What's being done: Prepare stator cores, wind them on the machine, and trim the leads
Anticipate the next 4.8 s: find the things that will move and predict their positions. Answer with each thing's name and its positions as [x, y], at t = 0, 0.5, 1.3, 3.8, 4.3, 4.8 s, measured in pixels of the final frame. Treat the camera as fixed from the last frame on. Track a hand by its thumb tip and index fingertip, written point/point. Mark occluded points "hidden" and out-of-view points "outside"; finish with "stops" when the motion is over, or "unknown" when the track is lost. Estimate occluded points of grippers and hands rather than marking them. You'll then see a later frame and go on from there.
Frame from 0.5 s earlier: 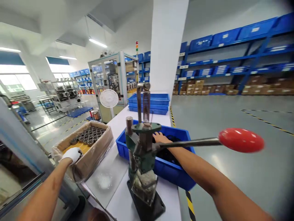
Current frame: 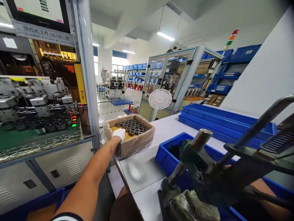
steel stator core: hidden [129, 166] [109, 212] [139, 163] [142, 173] [115, 184]
black plastic end cap: hidden hidden outside [140, 161] [144, 171] [109, 179]
left hand: [129, 134]/[127, 131] [128, 166]/[132, 156] outside/[122, 191] [144, 164]/[143, 159] [149, 176]/[147, 167] [115, 194]/[119, 169]

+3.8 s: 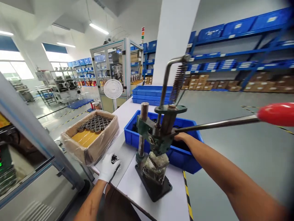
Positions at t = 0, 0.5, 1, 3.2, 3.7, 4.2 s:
steel stator core: [113, 162] [118, 170] [84, 216] [116, 164] [117, 167] [154, 166]
black plastic end cap: [114, 159] [119, 166] [73, 219] hidden hidden hidden
black plastic end cap: hidden hidden [174, 173] [117, 161] [118, 163] [154, 163]
press lever with red knob: [232, 122] [232, 122] [232, 122] [232, 122] [239, 126] [242, 123]
left hand: [118, 160]/[116, 155] [124, 168]/[120, 161] outside/[88, 190] [120, 164]/[117, 156] [124, 167]/[121, 159] [164, 175]/[156, 158]

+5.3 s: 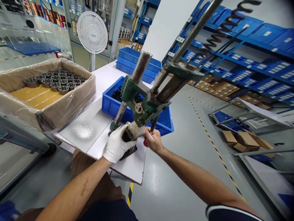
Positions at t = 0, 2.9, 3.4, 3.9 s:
steel stator core: hidden hidden [39, 85] outside
press lever with red knob: [153, 127] hidden hidden [247, 109]

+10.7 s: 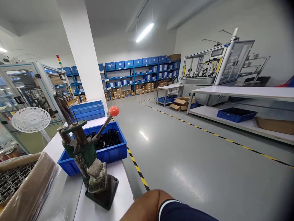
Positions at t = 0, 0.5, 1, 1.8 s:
steel stator core: hidden hidden outside [97, 182]
black plastic end cap: hidden hidden outside [96, 178]

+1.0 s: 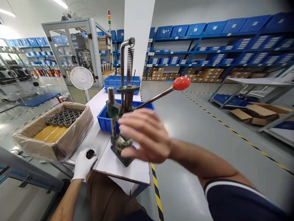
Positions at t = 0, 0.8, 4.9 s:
steel stator core: [90, 156] [124, 140] hidden
black plastic end cap: [90, 153] [124, 137] hidden
left hand: [96, 154]/[92, 149] [131, 143]/[126, 133] [40, 217]/[49, 183]
right hand: [121, 154]/[122, 129] [150, 91]/[150, 90] [102, 171]/[93, 171]

